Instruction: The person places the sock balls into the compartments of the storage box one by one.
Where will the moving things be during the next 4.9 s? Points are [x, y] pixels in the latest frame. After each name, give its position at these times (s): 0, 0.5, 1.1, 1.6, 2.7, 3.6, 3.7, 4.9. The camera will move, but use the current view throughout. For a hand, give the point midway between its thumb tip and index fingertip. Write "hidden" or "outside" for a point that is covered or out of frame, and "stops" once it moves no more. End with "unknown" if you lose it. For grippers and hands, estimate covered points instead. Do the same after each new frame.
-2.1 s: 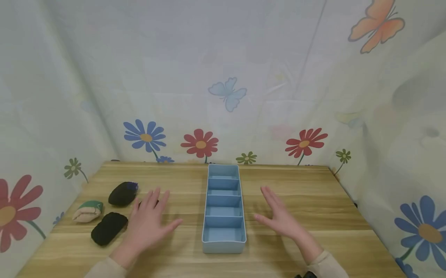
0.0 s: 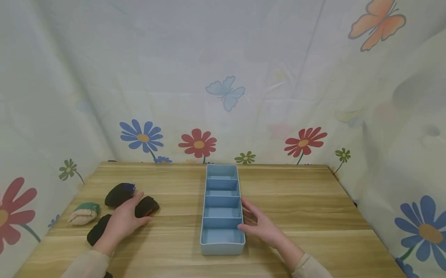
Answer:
black sock ball with red-orange markings: [146, 206] [146, 206] [147, 207] [154, 205] [177, 193] [200, 177] [204, 174] [217, 164]
left hand: [146, 203] [145, 205] [144, 205] [151, 203] [175, 190] [197, 174] [200, 171] [214, 162]

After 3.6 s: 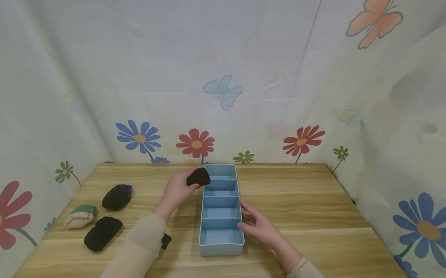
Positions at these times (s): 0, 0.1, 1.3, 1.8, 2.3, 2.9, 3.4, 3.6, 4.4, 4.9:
black sock ball with red-orange markings: [199, 178] [202, 175] [216, 164] [218, 167] [219, 168] [217, 175] stops
left hand: [195, 174] [198, 172] [212, 162] [215, 164] [216, 166] [217, 167] [214, 166] [212, 167] [206, 172] [202, 174]

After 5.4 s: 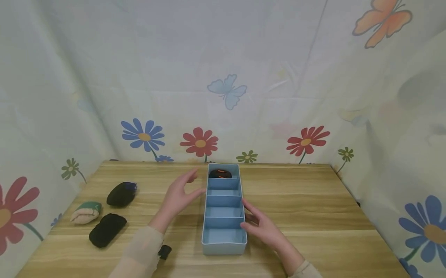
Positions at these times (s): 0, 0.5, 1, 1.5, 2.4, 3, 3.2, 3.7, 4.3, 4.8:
left hand: [199, 178] [190, 187] [169, 194] [144, 198] [122, 209] [115, 216] [114, 219] [111, 223] stops

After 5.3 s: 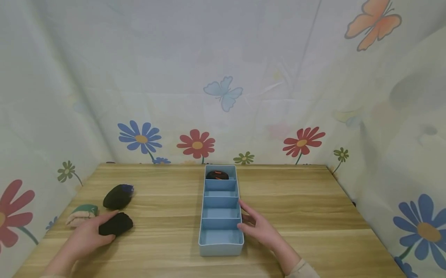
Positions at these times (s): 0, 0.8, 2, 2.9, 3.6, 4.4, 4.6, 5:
plain black sock ball: [116, 225] [145, 218] [174, 210] [195, 193] [209, 183] [219, 183] [220, 184] [222, 185]
left hand: [116, 221] [144, 214] [172, 205] [193, 189] [205, 181] [216, 182] stops

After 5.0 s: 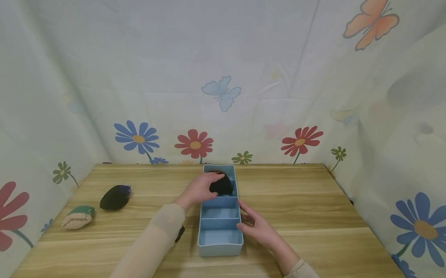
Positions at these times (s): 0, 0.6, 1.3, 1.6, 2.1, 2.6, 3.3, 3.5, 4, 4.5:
left hand: [218, 183] [217, 183] [214, 181] [209, 180] [200, 179] [188, 177] [164, 175] [154, 174] [138, 176] [125, 178]

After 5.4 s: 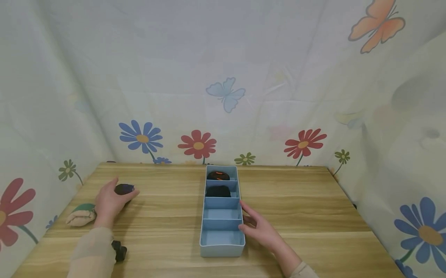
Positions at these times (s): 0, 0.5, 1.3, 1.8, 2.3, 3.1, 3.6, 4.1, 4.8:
black sock ball with blue tip: [123, 191] [123, 191] [124, 192] [127, 192] [137, 191] [159, 191] [176, 191] [192, 192] [207, 197]
left hand: [126, 182] [125, 185] [123, 187] [126, 188] [137, 185] [159, 184] [176, 183] [194, 186] [208, 191]

